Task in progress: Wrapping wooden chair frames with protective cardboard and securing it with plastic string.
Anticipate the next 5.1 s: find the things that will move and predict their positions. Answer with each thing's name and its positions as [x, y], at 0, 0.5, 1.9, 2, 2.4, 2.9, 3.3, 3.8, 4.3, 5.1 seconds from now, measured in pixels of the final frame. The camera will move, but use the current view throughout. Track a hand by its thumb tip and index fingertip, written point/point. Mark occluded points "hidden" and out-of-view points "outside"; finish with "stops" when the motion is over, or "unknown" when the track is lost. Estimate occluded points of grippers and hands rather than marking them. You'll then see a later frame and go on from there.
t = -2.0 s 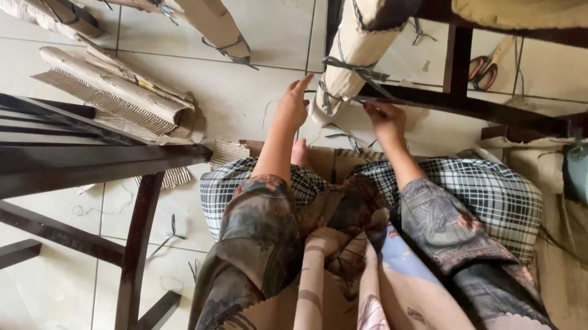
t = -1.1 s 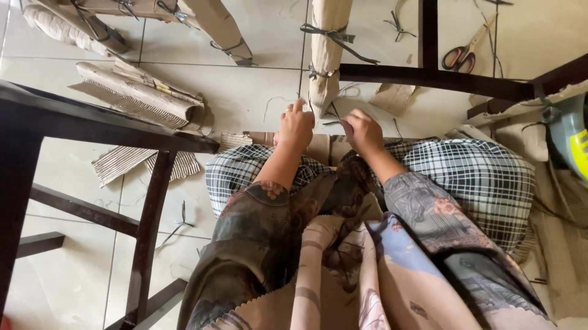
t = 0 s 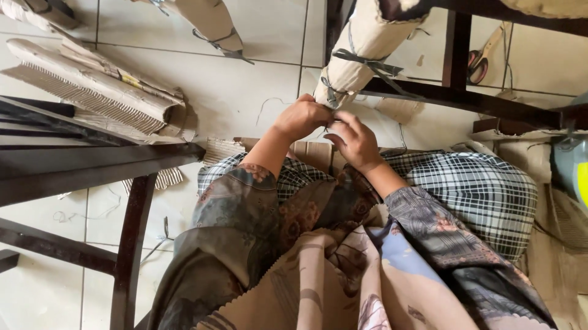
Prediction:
short dark plastic string: [329, 121] [325, 115] [315, 108] [315, 112] [314, 116] [316, 112] [322, 112] [323, 116] [322, 116] [315, 113]
left hand: [331, 125]/[331, 124] [321, 118]/[324, 116] [316, 108]/[306, 97] [307, 100]/[298, 89] [317, 115]/[314, 113] [302, 92]/[302, 94] [305, 95]/[307, 97] [318, 113]/[315, 114] [313, 115]/[317, 109] [317, 111]/[317, 108]
right hand: [325, 135]/[330, 124] [326, 120]/[328, 118] [324, 117]/[321, 115] [324, 119]/[319, 118] [322, 123]/[320, 117] [320, 124]/[319, 126] [331, 124]/[329, 124] [328, 128]/[327, 126] [333, 120]/[329, 121] [315, 115]/[315, 116]

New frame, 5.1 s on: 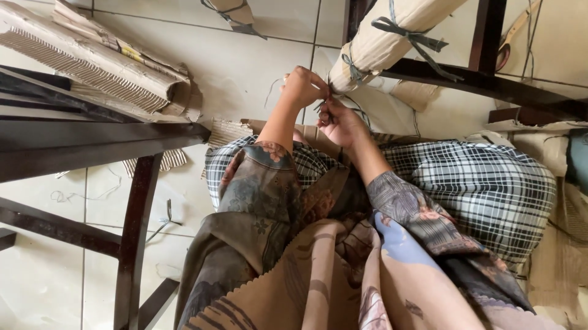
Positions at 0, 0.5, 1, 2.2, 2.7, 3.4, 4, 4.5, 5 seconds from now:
long dark plastic string: [360, 113] [360, 113] [360, 113] [360, 113] [360, 113] [360, 113] [375, 129] [389, 128] [481, 149]
left hand: [330, 94]/[329, 91] [328, 95]/[326, 91] [326, 96]/[327, 93] [322, 94]/[325, 93] [320, 90]/[324, 89] [323, 113]/[319, 105] [355, 151]/[349, 137] [379, 140]/[374, 125] [418, 143]/[425, 146]
right hand: [326, 99]/[326, 100] [322, 96]/[329, 95] [322, 97]/[325, 98] [328, 97]/[330, 97] [327, 98]/[328, 100] [382, 131]/[381, 123] [377, 145]/[364, 140] [383, 129]/[387, 117] [481, 118]/[501, 104]

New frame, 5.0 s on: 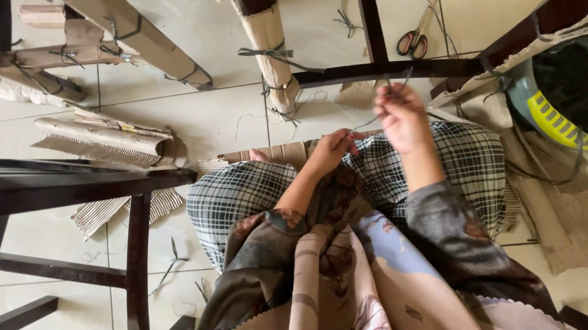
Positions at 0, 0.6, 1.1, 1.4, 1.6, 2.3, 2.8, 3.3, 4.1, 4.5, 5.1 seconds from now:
long dark plastic string: [369, 122] [363, 129] [400, 134] [444, 169] [567, 214] outside [567, 181] outside outside outside [399, 170]
long corrugated cardboard strip: hidden hidden hidden hidden hidden [581, 211] [540, 214] [530, 238] outside outside [344, 155]
left hand: [352, 136]/[361, 137] [330, 131]/[335, 134] [362, 149]/[362, 155] [374, 168]/[372, 149] [412, 175]/[417, 161] [563, 191]/[569, 195] [512, 180]/[527, 170] [570, 191]/[569, 197] [521, 171]/[528, 129] [507, 186]/[521, 170] [385, 156]/[366, 124]
right hand: [384, 100]/[391, 85] [372, 135]/[377, 146] [385, 139]/[391, 139] [417, 168]/[421, 165] [484, 182]/[487, 179] [553, 203]/[574, 197] [529, 197]/[527, 196] [542, 201]/[539, 199] outside outside [360, 152]/[356, 155]

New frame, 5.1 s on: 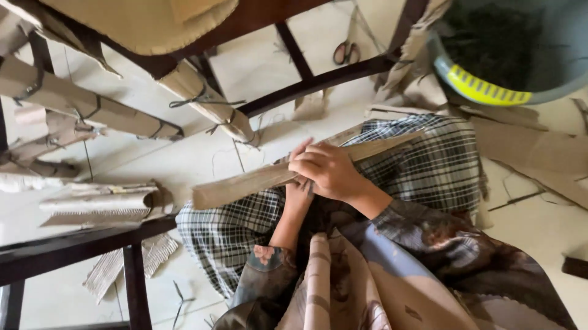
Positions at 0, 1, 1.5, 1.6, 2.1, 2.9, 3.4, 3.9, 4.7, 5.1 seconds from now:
long dark plastic string: [301, 179] [383, 127] [445, 111] [446, 110] [501, 107] [438, 141] [360, 136] [376, 106] [315, 105] [319, 79]
long corrugated cardboard strip: [289, 171] [315, 142] stops
torn notched cardboard piece: [424, 90] [424, 90] [434, 89] [433, 87] [465, 80] [405, 169] [324, 153] [304, 112] [305, 87] [304, 86]
left hand: [327, 162]/[305, 138] [363, 187]/[369, 182] [397, 187]/[405, 182] [399, 184]/[406, 180] [400, 177]/[406, 174] [348, 149]/[329, 106] [291, 149]/[285, 144] [274, 135]/[271, 135] [315, 129]/[314, 125] [296, 105]/[291, 87]
right hand: [294, 166]/[292, 170] [370, 127]/[378, 125] [438, 112]/[435, 105] [442, 112]/[437, 106] [474, 113]/[479, 99] [441, 156]/[429, 149] [374, 121]/[345, 124] [363, 110]/[358, 105] [306, 93]/[300, 100] [308, 72]/[293, 71]

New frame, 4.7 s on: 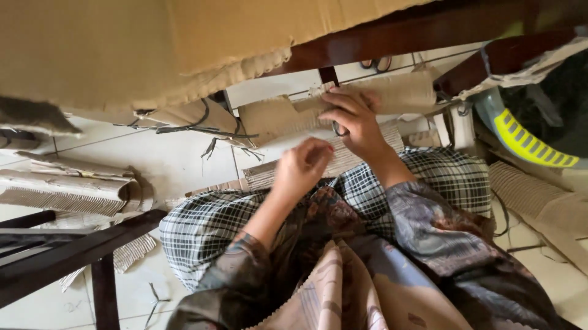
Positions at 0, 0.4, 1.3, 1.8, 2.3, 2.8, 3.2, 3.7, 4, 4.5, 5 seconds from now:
long dark plastic string: [338, 128] [355, 109] [326, 100] [328, 116] [333, 105] [335, 92] [325, 83] [319, 85] [333, 100] [334, 102] [324, 123]
torn notched cardboard piece: [331, 106] [330, 106] [334, 105] [341, 102] [345, 104] [342, 101] [341, 103] [338, 107] [339, 104] [344, 105] [350, 107]
left hand: [333, 154]/[333, 149] [316, 122]/[314, 101] [302, 100]/[301, 104] [320, 125]/[310, 95] [320, 115]/[309, 96] [325, 109]/[310, 96] [300, 98]/[295, 78] [314, 102]/[310, 85] [320, 95]/[319, 93] [330, 102]/[324, 102] [335, 100]/[320, 107]
right hand: [331, 113]/[322, 118] [343, 98]/[324, 91] [338, 103]/[340, 108] [328, 123]/[330, 116] [359, 115]/[383, 91] [364, 84]/[373, 77] [355, 91]/[345, 88] [349, 96]/[342, 104] [343, 105]/[340, 111] [340, 121]/[336, 115] [317, 143]/[313, 146]

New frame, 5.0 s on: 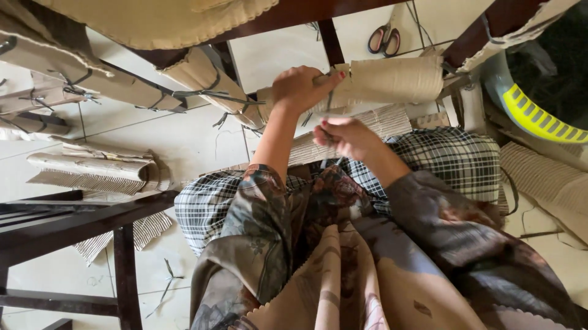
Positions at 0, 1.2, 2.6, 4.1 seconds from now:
long dark plastic string: [329, 103] [339, 114] [357, 88] [341, 93]
left hand: [339, 79]/[325, 89] [325, 95]/[335, 92] [341, 92]/[339, 86] [340, 93]/[342, 90]
right hand: [322, 121]/[318, 125] [347, 96]/[344, 112] [361, 99]/[356, 114] [333, 86]/[343, 87]

